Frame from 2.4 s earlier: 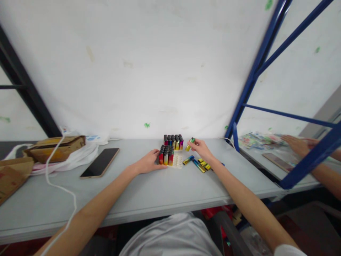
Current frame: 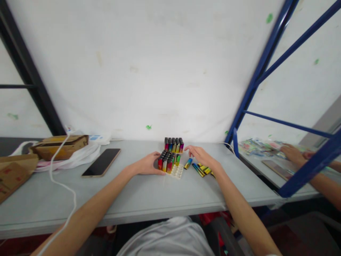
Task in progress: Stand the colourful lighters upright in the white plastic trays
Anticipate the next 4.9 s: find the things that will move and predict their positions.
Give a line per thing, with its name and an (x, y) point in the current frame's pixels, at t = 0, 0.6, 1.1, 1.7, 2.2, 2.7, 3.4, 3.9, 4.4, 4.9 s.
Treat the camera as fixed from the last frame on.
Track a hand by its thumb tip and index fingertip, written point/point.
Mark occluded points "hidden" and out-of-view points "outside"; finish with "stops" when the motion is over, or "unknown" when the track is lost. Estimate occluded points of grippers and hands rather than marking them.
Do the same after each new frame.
blue and yellow lighter: (188, 164) (188, 155) (187, 150) (189, 151) (187, 152) (180, 156) (176, 157) stops
blue and yellow lighter: (205, 163) (205, 163) (205, 163) (205, 163) (205, 163) (205, 163) (205, 163) (204, 161) (199, 142) (187, 152)
right hand: (187, 151)/(184, 155) (191, 156)/(192, 156) (189, 145)/(189, 149) (183, 147)/(187, 155) (182, 149)/(184, 155) (178, 153)/(182, 159) (191, 147)/(192, 150) (203, 162)/(202, 162) (197, 138)/(197, 142) (181, 148)/(185, 156)

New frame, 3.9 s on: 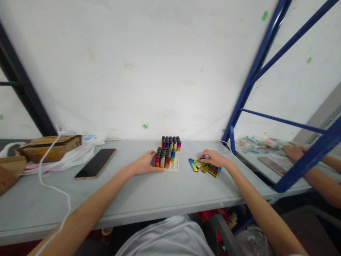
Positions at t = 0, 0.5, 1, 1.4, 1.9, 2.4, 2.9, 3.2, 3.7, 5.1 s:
blue and yellow lighter: (201, 159) (196, 140) (185, 150) (185, 152) (179, 154) (175, 157) stops
green and yellow lighter: (201, 164) (201, 164) (201, 164) (201, 164) (201, 164) (201, 164) (201, 164) (203, 165) (199, 144) (183, 148)
right hand: (201, 160)/(200, 160) (194, 136)/(194, 140) (178, 146)/(182, 154) (179, 150)/(184, 157) (175, 153)/(178, 156) (173, 158)/(176, 162) (188, 154)/(190, 157) (205, 167)/(202, 165) (200, 142)/(200, 147) (176, 147)/(178, 152)

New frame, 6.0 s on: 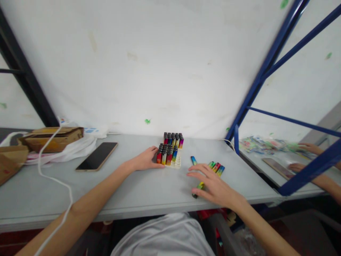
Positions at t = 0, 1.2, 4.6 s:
green and yellow lighter: (198, 190) (173, 158) hidden
blue and yellow lighter: (194, 161) hidden (179, 160)
right hand: (193, 190)/(187, 177) (179, 157)/(175, 153) (178, 160)/(183, 164)

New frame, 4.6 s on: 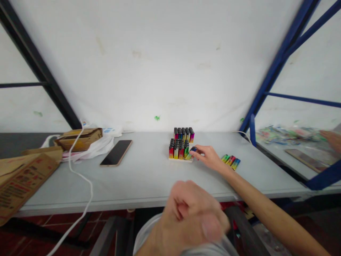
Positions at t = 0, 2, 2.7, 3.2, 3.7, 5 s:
blue and yellow lighter: (235, 164) (217, 143) (203, 140) (197, 142) (191, 145) (188, 146)
green and yellow lighter: (225, 159) (225, 159) hidden hidden hidden (208, 152)
right hand: (190, 153)/(195, 157) (213, 141)/(213, 142) (197, 138)/(200, 146) (192, 141)/(194, 146) (190, 143)/(192, 148) (202, 151)/(208, 151)

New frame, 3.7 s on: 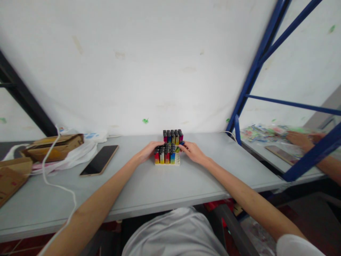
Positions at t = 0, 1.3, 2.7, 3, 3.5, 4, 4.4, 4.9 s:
green and yellow lighter: hidden (196, 153) (187, 143) (183, 150) (178, 152) stops
red and yellow lighter: (205, 159) (205, 159) hidden hidden hidden (206, 157) (193, 139) (190, 146)
right hand: (178, 146)/(181, 150) (191, 153)/(197, 152) (184, 139)/(184, 145) (180, 146)/(183, 151) (177, 151)/(180, 154) (199, 153)/(200, 151) (188, 139)/(189, 143) (185, 146)/(191, 151)

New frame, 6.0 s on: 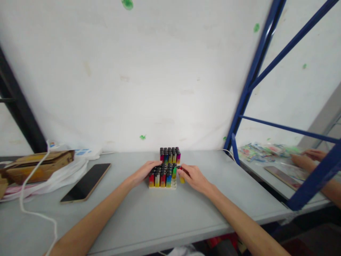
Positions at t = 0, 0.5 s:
red and yellow lighter: (182, 176) (174, 176)

